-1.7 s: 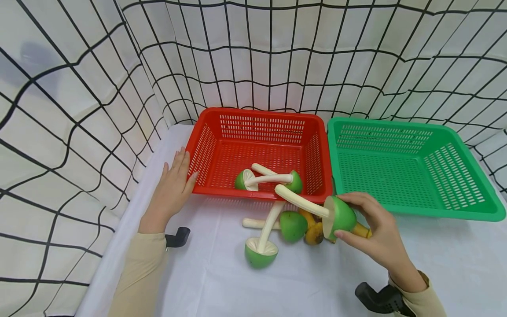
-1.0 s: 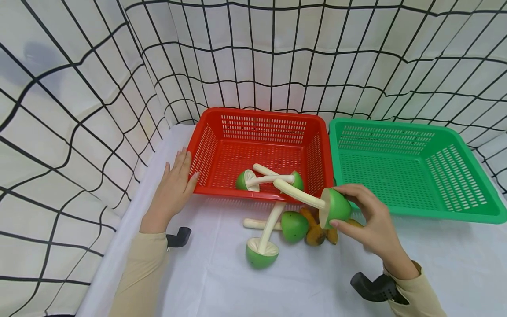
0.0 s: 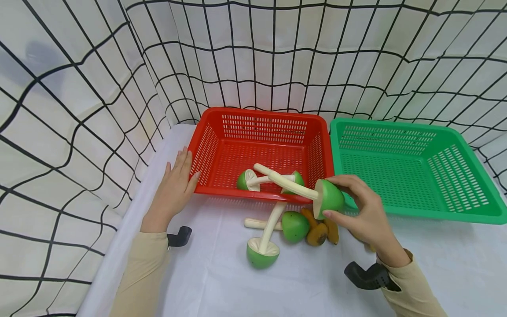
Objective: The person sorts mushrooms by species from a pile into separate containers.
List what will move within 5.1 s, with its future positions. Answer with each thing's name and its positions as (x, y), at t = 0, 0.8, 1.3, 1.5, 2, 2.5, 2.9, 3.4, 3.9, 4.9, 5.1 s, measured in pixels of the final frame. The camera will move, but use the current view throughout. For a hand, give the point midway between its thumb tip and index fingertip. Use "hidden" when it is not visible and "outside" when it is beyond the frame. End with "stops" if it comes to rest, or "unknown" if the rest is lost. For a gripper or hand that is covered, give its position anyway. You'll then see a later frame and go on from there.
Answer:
green-capped mushroom with white stem: (318, 197) (312, 189) (307, 183) (305, 180) (303, 176) (301, 173) (301, 172) (301, 172) (302, 174) (306, 172) (306, 172)
right hand: (315, 197) (308, 188) (302, 181) (299, 177) (297, 174) (295, 170) (296, 170) (295, 169) (297, 170) (305, 190) (302, 199)

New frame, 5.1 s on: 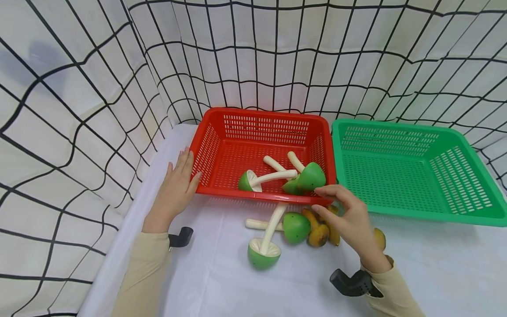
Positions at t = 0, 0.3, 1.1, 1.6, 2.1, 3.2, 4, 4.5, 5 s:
right hand: (304, 200) (296, 212) (263, 248) (258, 255) (256, 260) (256, 260) (255, 265) (255, 270) (264, 270)

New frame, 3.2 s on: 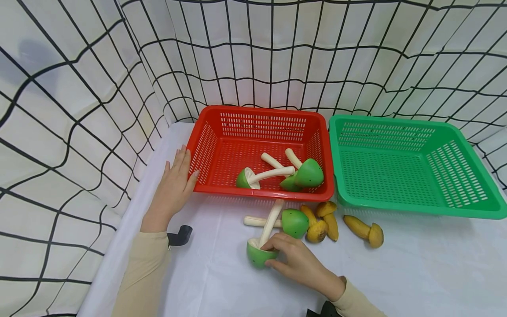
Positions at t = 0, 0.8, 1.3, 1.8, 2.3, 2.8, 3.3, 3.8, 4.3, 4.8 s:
green-capped mushroom with white stem: (263, 243) (262, 247) (260, 252) (266, 251) (276, 249) (284, 231) (281, 215) (278, 199) (275, 180) (268, 169)
right hand: (254, 258) (254, 263) (254, 268) (263, 267) (275, 266) (283, 247) (280, 227) (278, 210) (271, 193) (263, 179)

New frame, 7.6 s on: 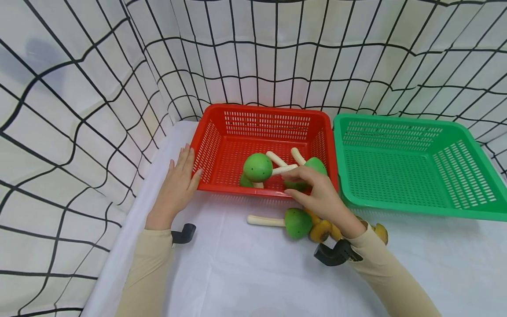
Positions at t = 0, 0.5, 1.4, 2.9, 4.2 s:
right hand: (275, 185) (285, 197) (293, 216) (290, 224) (289, 229)

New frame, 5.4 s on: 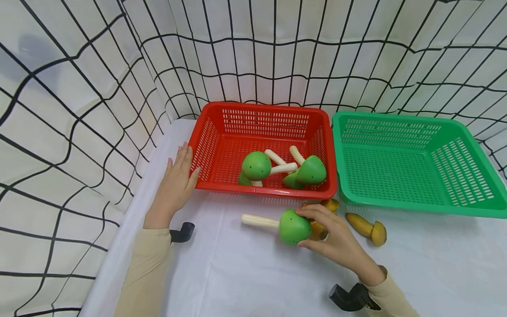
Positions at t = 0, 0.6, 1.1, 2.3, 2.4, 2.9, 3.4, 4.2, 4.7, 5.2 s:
green-capped mushroom with white stem: (284, 226) (285, 227) (289, 222) (306, 199) (306, 197) (304, 189) (306, 181) (301, 172) (293, 167) (284, 165)
right hand: (287, 229) (288, 231) (292, 227) (310, 207) (311, 205) (306, 196) (309, 192) (303, 180) (293, 174) (284, 170)

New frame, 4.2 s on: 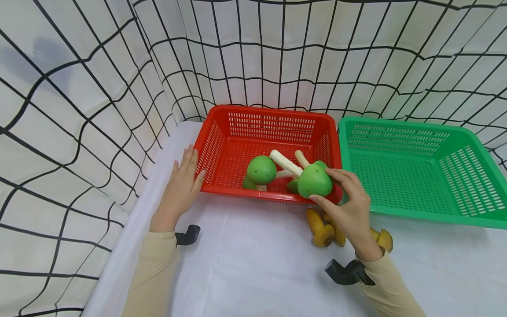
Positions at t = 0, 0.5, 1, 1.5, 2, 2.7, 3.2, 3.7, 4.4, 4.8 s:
green-capped mushroom with white stem: (306, 176) (298, 171) (288, 169) (289, 176) stops
right hand: (308, 185) (298, 179) (288, 175) (290, 176) (330, 180) (467, 193) (486, 174) (477, 176) stops

